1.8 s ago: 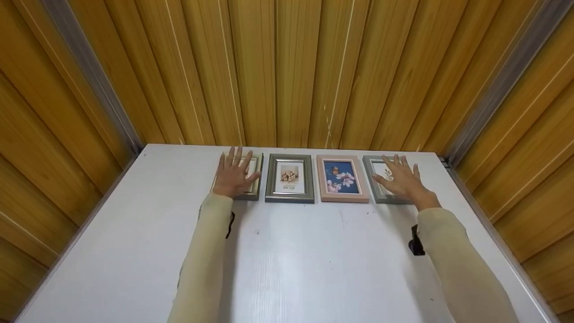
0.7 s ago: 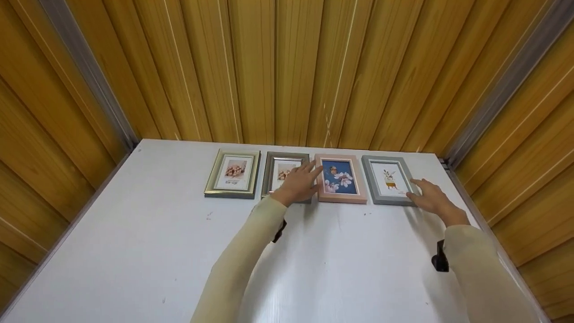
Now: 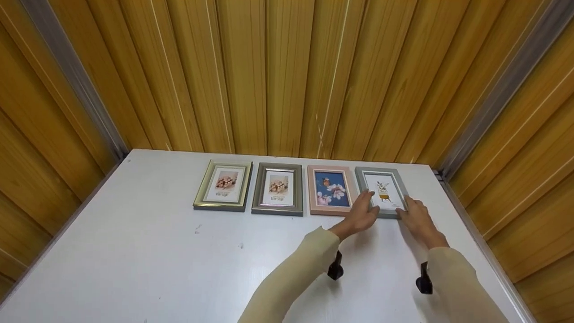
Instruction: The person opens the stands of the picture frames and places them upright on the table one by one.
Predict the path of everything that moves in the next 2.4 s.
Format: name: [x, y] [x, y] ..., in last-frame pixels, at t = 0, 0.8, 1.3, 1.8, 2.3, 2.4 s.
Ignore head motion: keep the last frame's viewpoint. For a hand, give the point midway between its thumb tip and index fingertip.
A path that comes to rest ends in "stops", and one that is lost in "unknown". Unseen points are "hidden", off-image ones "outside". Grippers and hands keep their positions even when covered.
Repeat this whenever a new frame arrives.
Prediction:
blue-grey picture frame with plant print: [383, 192] [391, 202] [392, 206] [395, 207] [377, 186] hidden
right hand: [406, 206] [418, 214] [423, 219] [426, 220] [408, 197] unknown

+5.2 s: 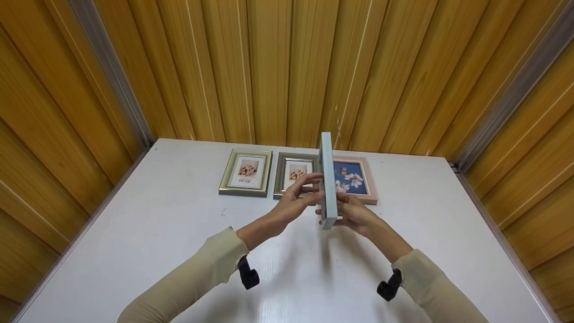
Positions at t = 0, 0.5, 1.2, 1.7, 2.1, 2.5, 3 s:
blue-grey picture frame with plant print: [327, 181] [329, 181] [331, 181] [337, 185] [334, 182] [337, 176] [345, 174]
left hand: [328, 186] [331, 195] [323, 193] [316, 192] [316, 190] [321, 182] [327, 182]
right hand: [331, 201] [328, 199] [333, 202] [333, 200] [339, 203] [350, 195] [368, 186]

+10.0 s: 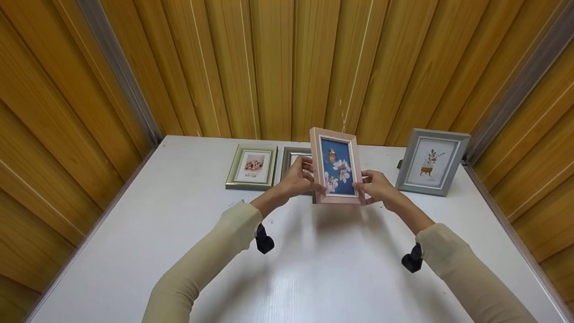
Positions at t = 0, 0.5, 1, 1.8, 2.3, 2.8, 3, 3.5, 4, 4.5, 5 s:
pink picture frame with blue blossom print: [337, 167] [339, 166] [348, 165] [351, 165] [354, 169] [354, 169] [351, 174] [347, 171] [354, 160] [359, 155] [363, 151]
left hand: [326, 179] [339, 178] [351, 179] [350, 185] [338, 180] [339, 183] [338, 181] [335, 172] [332, 168] [336, 166] [342, 164]
right hand: [360, 184] [352, 186] [345, 188] [346, 189] unknown

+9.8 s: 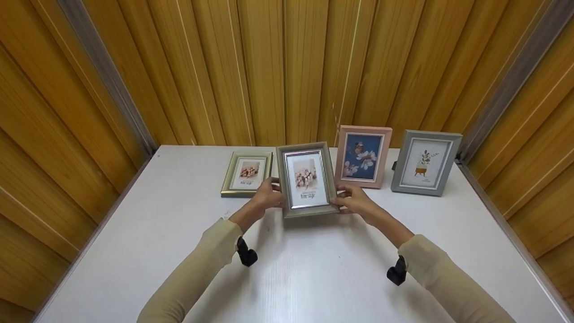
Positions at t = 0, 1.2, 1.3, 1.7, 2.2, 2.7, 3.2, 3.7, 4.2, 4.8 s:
dark silver picture frame with flower print: [306, 179] [327, 190] [328, 190] [333, 189] [334, 186] [332, 186] [336, 185] [340, 187] [338, 187] [321, 183]
left hand: [288, 194] [328, 208] [331, 207] [337, 207] [334, 208] [332, 213] [321, 207] [315, 200] [312, 199] [306, 185]

